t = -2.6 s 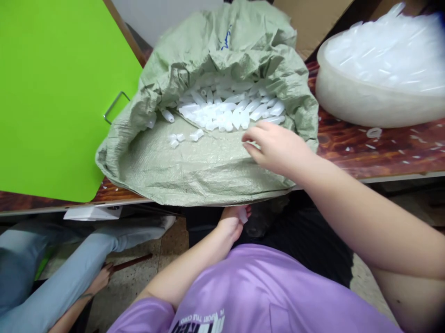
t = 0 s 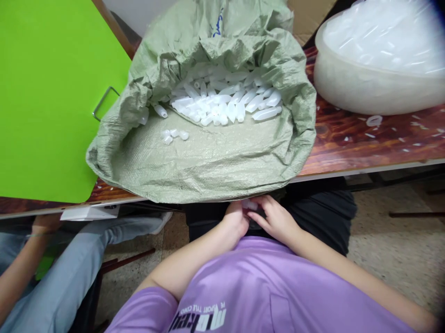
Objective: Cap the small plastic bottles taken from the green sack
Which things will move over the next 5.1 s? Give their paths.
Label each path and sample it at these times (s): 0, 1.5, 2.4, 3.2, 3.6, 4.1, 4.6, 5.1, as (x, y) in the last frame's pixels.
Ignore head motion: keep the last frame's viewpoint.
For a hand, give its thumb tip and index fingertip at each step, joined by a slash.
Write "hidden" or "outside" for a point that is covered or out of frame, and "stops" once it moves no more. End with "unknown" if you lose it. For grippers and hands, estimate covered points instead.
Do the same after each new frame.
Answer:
small translucent bottle cap: (184, 135) (184, 135) hidden (222, 136) (223, 134) (229, 107) (231, 160) (251, 196)
second bunch of small white plastic bottles: hidden hidden hidden hidden hidden (185, 128) (222, 176) (222, 197)
left hand: (242, 190)/(250, 192) (247, 203)/(249, 198) (152, 125)/(154, 117) unknown
right hand: (250, 209)/(250, 207) (282, 207)/(278, 212) (191, 142)/(189, 141) (218, 148)/(212, 147) (218, 145)/(212, 146) (226, 122)/(222, 117) (235, 166)/(229, 159) (265, 207)/(247, 203)

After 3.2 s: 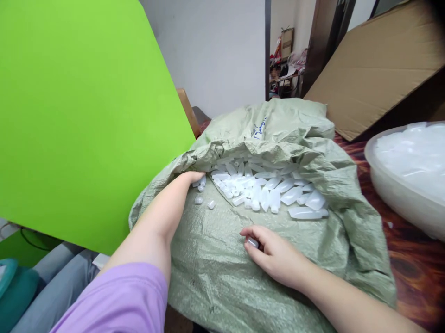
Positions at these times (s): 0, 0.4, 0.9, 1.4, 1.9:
small translucent bottle cap: (253, 242) (253, 240) (264, 223) (261, 281) outside
second bunch of small white plastic bottles: hidden hidden (218, 218) (246, 290) outside
right hand: (248, 246)/(241, 238) (248, 243)/(242, 237) (259, 228)/(256, 214) (265, 286)/(258, 267) outside

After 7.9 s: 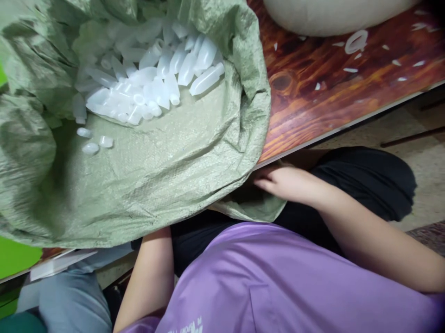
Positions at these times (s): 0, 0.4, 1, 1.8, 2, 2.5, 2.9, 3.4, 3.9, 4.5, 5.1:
second bunch of small white plastic bottles: hidden hidden hidden (132, 246) (109, 238) (53, 232) (76, 219) (130, 219) (133, 215) (129, 229) (103, 239)
small translucent bottle cap: (106, 142) (106, 142) (106, 142) (106, 142) (106, 142) (113, 157) (123, 178) (178, 198) (197, 192) (186, 205) hidden
right hand: (257, 184)/(257, 181) (279, 141)/(269, 140) (268, 181)/(272, 164) (149, 142)/(155, 136) (114, 158)/(110, 151) (105, 158)/(107, 156) (100, 202)/(91, 182) (190, 216)/(155, 223) (179, 213)/(190, 200) (166, 223)/(194, 224) (120, 233)/(163, 228)

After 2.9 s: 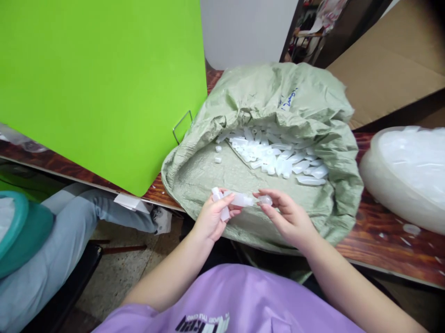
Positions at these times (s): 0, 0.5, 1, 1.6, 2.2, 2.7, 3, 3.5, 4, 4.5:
second bunch of small white plastic bottles: (230, 201) (274, 227) (273, 226) (270, 232) (254, 226) (275, 273) (255, 241) (261, 213) (276, 224) (279, 243)
small translucent bottle cap: (265, 200) (298, 235) (297, 237) (290, 240) hidden hidden hidden hidden hidden hidden
small translucent bottle cap: hidden hidden hidden hidden hidden hidden hidden hidden (297, 226) (292, 246)
left hand: (236, 196)/(227, 193) (289, 226)/(272, 217) (292, 232)/(275, 216) (288, 239)/(271, 223) (267, 231)/(255, 220) (268, 274)/(301, 269) (272, 254)/(266, 244) (269, 224)/(266, 210) (274, 232)/(276, 228) (298, 270)/(281, 260)
right hand: (262, 207)/(258, 193) (312, 252)/(300, 242) (305, 245)/(291, 239) (297, 245)/(293, 256) (278, 233)/(274, 243) (263, 170)/(268, 163) (266, 168)/(266, 164) (275, 189)/(271, 180) (295, 230)/(286, 219) (306, 258)/(289, 246)

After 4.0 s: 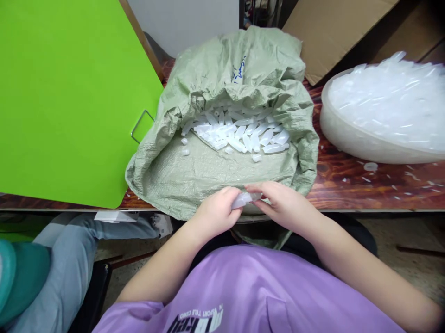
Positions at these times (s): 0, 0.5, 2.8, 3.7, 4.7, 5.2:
second bunch of small white plastic bottles: (241, 200) (240, 216) hidden hidden hidden hidden
small translucent bottle cap: (255, 196) (247, 216) hidden hidden hidden hidden
small translucent bottle cap: (257, 158) (257, 158) (262, 153) (279, 175) (283, 170) (279, 174)
third bunch of small white plastic bottles: hidden hidden hidden hidden (256, 147) (250, 178)
left hand: (239, 207)/(241, 203) (254, 235)/(245, 230) (245, 214)/(256, 207) (255, 140)/(246, 140) (251, 153)/(254, 146) (247, 183)/(247, 175)
right hand: (254, 201)/(245, 193) (258, 223)/(245, 216) (260, 165)/(259, 157) (271, 180)/(270, 173) (274, 176)/(272, 170) (273, 187)/(270, 175)

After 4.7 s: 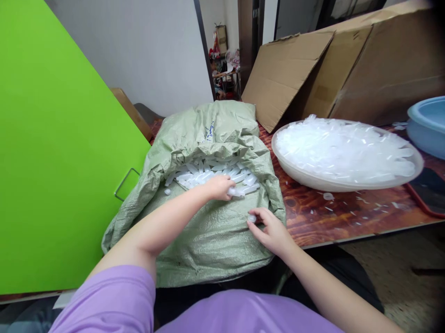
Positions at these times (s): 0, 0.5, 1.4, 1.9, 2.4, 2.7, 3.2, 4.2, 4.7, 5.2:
small translucent bottle cap: (252, 218) (244, 227) (245, 259) (247, 243) (239, 247) hidden hidden hidden hidden hidden
third bunch of small white plastic bottles: (234, 191) (229, 226) (218, 260) (223, 246) (219, 250) (212, 252) (206, 232) (236, 280) (218, 252) (217, 250)
small translucent bottle cap: hidden (208, 197) (208, 197) (208, 197) (208, 197) (208, 197) (208, 197) (234, 212) (229, 245) (230, 249)
left hand: (230, 197)/(233, 190) (226, 233)/(226, 223) (221, 268)/(227, 262) (228, 266)/(227, 251) (220, 261)/(219, 246) (218, 266)/(216, 250) (204, 242)/(204, 232) (230, 275)/(241, 257) (229, 263)/(230, 251) (231, 265)/(225, 248)
right hand: (250, 221)/(248, 214) (247, 236)/(242, 224) (254, 266)/(244, 268) (245, 253)/(239, 238) (235, 238)/(235, 239) (224, 251)/(233, 248) (207, 214)/(217, 222) (231, 220)/(229, 208) (230, 254)/(224, 241) (227, 252)/(234, 255)

